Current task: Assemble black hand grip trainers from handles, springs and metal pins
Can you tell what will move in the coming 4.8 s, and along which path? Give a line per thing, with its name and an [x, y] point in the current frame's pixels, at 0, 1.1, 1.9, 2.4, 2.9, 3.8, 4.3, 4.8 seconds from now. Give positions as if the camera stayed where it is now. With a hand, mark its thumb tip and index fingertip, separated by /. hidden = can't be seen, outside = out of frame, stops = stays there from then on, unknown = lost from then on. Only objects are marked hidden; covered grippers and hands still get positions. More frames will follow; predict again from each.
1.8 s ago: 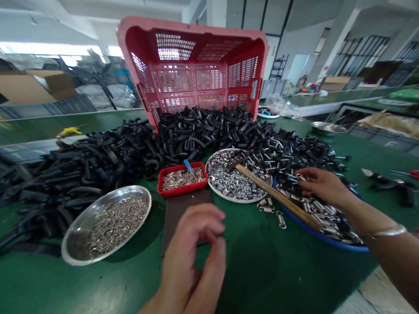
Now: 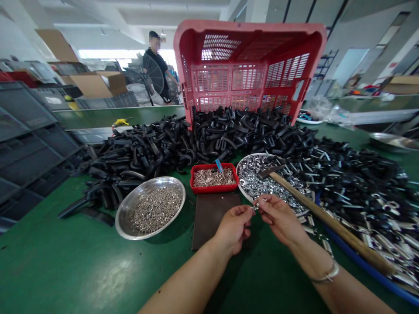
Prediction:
black grip handle with spring slot: hidden hidden [226, 202] [232, 210] [230, 220] stops
steel coil spring: [257, 204] [260, 209] [263, 206] [263, 197] [242, 192] [226, 192] [229, 193] [226, 194]
small metal spring connector: [253, 209] [256, 215] [258, 212] [257, 202] [235, 197] hidden hidden hidden
left hand: [256, 208]/[250, 210] [206, 149]/[209, 151] [230, 214]/[223, 207] [228, 183]/[238, 196] [226, 193]/[236, 208] [219, 191]/[230, 200] [225, 193]/[235, 201] [231, 195]/[234, 200]
right hand: [260, 201]/[261, 200] [256, 212]/[255, 211] [263, 203]/[263, 201] [263, 197]/[265, 192] [239, 194]/[240, 190] [266, 195]/[263, 193] [240, 198]/[236, 196] [234, 203]/[235, 200]

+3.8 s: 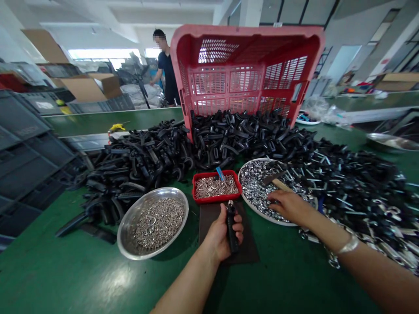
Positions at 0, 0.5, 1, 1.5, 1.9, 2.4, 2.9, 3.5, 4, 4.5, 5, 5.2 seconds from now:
wooden-handled hammer: [288, 189] [288, 189] [288, 189] [288, 189] [288, 189] [288, 189] [288, 189] [288, 189] [288, 189] [288, 189] [301, 204] [304, 202]
black grip handle with spring slot: [232, 229] [231, 230] [236, 231] [234, 232] [235, 231] [232, 231] [232, 224] [222, 224] [226, 221] [234, 226] stops
steel coil spring: [230, 204] [234, 205] [230, 206] [227, 208] [228, 207] [215, 205] [223, 199] [224, 202] [229, 201] [241, 219] stops
adjustment screw with black knob: hidden hidden hidden hidden [249, 201] [229, 225] [235, 210] [238, 210] [235, 219] [232, 227] stops
left hand: [223, 202]/[235, 212] [229, 205]/[240, 213] [235, 208]/[238, 212] [232, 205]/[237, 212] [230, 206]/[237, 212] [218, 211]/[229, 223] [230, 208]/[234, 210] [231, 205]/[230, 211] [246, 228]/[232, 214] [238, 239]/[228, 209] [223, 187]/[222, 184] [218, 181]/[218, 181]
right hand: [270, 204]/[266, 202] [245, 212]/[241, 209] [239, 215]/[239, 211] unknown

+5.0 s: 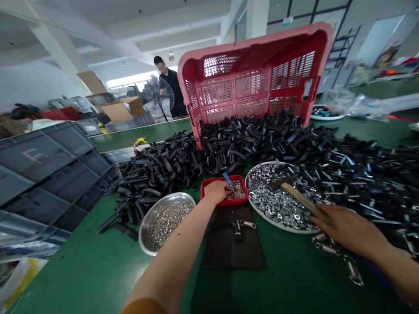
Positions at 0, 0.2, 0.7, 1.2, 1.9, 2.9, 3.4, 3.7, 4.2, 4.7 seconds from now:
wooden-handled hammer: [314, 210] [317, 208] [310, 229] [305, 232] [302, 231] [308, 207] [305, 202] stops
black grip handle with spring slot: [227, 225] [227, 225] [227, 225] [238, 226] [235, 223] [223, 226] [232, 238] [235, 236] [237, 236] [230, 262]
steel coil spring: [249, 224] [249, 224] [249, 224] [249, 224] [250, 225] [243, 220] [249, 217] [252, 215] [257, 213] [249, 219]
curved black grip handle: hidden hidden hidden hidden hidden hidden hidden [196, 158] [215, 190] [229, 224]
left hand: [230, 192]/[229, 190] [224, 187]/[225, 187] [235, 210]/[236, 212] [237, 215]/[237, 217] [243, 230]/[240, 213] [243, 238]/[227, 215] [229, 208]/[221, 201] [197, 169]/[204, 167] [213, 189]/[216, 185] [221, 218]/[231, 224]
right hand: [313, 216]/[317, 213] [314, 214]/[319, 209] [306, 234]/[306, 222] [301, 242]/[301, 229] [304, 247]/[303, 227] [318, 216]/[313, 201] [246, 212]/[248, 214] [241, 217]/[245, 227] [245, 216]/[245, 216] [239, 226]/[239, 226]

